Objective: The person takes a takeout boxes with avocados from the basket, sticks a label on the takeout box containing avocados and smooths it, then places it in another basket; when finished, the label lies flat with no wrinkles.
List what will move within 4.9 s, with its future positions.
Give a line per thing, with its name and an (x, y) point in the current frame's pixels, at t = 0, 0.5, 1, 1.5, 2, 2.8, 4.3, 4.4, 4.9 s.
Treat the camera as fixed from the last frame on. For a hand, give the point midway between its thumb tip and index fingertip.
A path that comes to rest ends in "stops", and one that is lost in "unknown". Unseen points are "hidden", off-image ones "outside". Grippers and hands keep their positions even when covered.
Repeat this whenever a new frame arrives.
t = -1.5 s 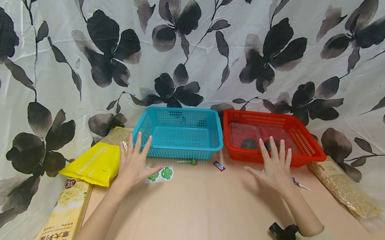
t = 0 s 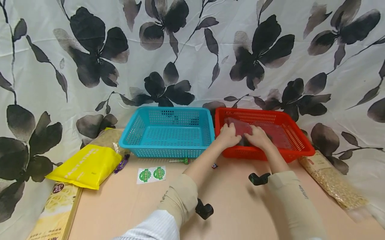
clear takeout box with avocado: (239, 131) (240, 131) (241, 130) (240, 125) (224, 139) (190, 181) stops
round green label: (145, 175) (145, 175) (145, 175) (145, 175) (145, 175) (145, 175) (145, 175) (147, 176) (160, 168)
round green label: (159, 173) (159, 173) (159, 173) (159, 173) (159, 173) (159, 173) (159, 173) (161, 173) (176, 161)
white label backing sheet: (152, 175) (152, 175) (152, 175) (152, 175) (152, 175) (152, 175) (151, 175) (153, 175) (167, 166)
left hand: (236, 130) (235, 133) (235, 133) (232, 121) (209, 140) (176, 181) (141, 168) (142, 168) (155, 162)
right hand: (247, 129) (247, 131) (246, 130) (250, 119) (237, 135) (201, 175) (209, 171) (209, 171) (200, 168)

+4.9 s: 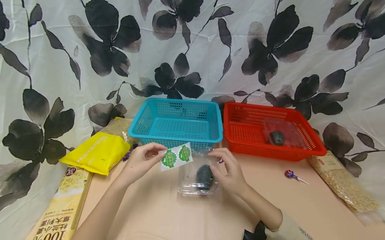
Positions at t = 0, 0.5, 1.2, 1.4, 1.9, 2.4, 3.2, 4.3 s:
round green label: (169, 159) (196, 159) (196, 159) (200, 158) (205, 158) (203, 158) (199, 160) (198, 164)
round green label: (185, 153) (193, 151) (205, 147) (189, 145) (163, 162) stops
white label backing sheet: (176, 157) (195, 156) (193, 153) (180, 148) (156, 164) stops
left hand: (164, 153) (191, 156) (180, 151) (164, 145) (143, 159) (159, 155) (195, 157) (194, 159)
right hand: (209, 162) (201, 159) (203, 159) (207, 158) (212, 158) (209, 157) (205, 158) (204, 163)

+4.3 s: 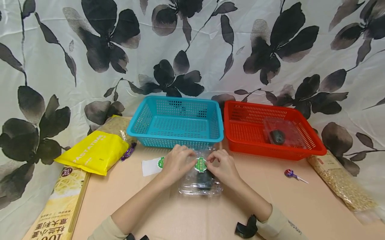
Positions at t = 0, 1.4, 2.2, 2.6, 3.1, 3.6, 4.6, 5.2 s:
clear takeout box with avocado: (200, 174) (201, 173) (202, 164) (187, 126) (166, 117) (164, 127) stops
round green label: (200, 165) (200, 164) (202, 159) (186, 120) (165, 111) (162, 123) stops
left hand: (196, 159) (180, 163) (183, 159) (168, 117) (148, 107) (150, 125) (214, 114) (246, 126)
right hand: (206, 163) (219, 165) (223, 157) (206, 119) (179, 112) (173, 128) (262, 117) unknown

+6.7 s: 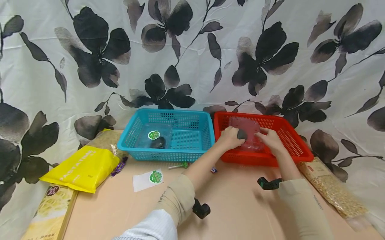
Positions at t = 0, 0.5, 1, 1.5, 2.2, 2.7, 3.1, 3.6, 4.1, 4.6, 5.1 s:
clear takeout box with avocado: (247, 133) (231, 131) (202, 167) (194, 181) (195, 187) (192, 187) stops
round green label: (155, 177) (155, 177) (155, 177) (155, 177) (155, 177) (155, 177) (155, 177) (152, 177) (162, 171) (179, 182) (180, 183)
white label backing sheet: (148, 180) (148, 180) (148, 180) (148, 180) (148, 180) (148, 180) (148, 180) (145, 181) (149, 177) (163, 190) (164, 189)
left hand: (241, 138) (222, 139) (189, 180) (179, 194) (181, 198) (164, 180) (144, 174) (143, 176) (151, 171) (167, 185) (169, 187)
right hand: (257, 130) (247, 127) (220, 164) (211, 178) (210, 181) (212, 179) (212, 179) (213, 179) (212, 176) (185, 177) (182, 180)

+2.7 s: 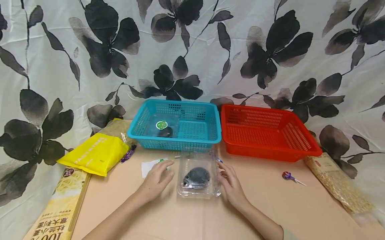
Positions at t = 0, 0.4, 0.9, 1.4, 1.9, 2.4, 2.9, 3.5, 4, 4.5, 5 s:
round green label: (162, 161) (162, 161) (160, 166) (169, 160) (185, 170) (187, 170) (185, 172) (199, 163) stops
white label backing sheet: (152, 167) (152, 167) (154, 167) (160, 163) (173, 173) (173, 173) (171, 172) (153, 168) stops
left hand: (171, 168) (152, 163) (151, 165) (158, 160) (174, 172) (176, 175) (174, 172) (150, 163) (153, 162) (193, 156) (197, 160)
right hand: (217, 170) (218, 170) (219, 170) (218, 166) (191, 167) (189, 169) (191, 171) (205, 163) stops

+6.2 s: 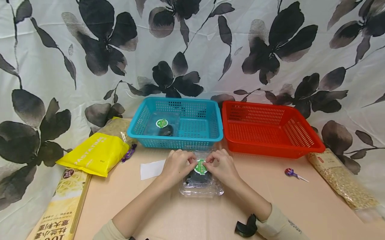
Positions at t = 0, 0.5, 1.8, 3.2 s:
clear takeout box with avocado: (202, 175) (202, 175) (203, 177) (195, 123)
round green label: (201, 167) (202, 166) (202, 171) (194, 119)
left hand: (194, 162) (202, 174) (181, 172) (183, 120)
right hand: (205, 165) (202, 173) (221, 166) (207, 116)

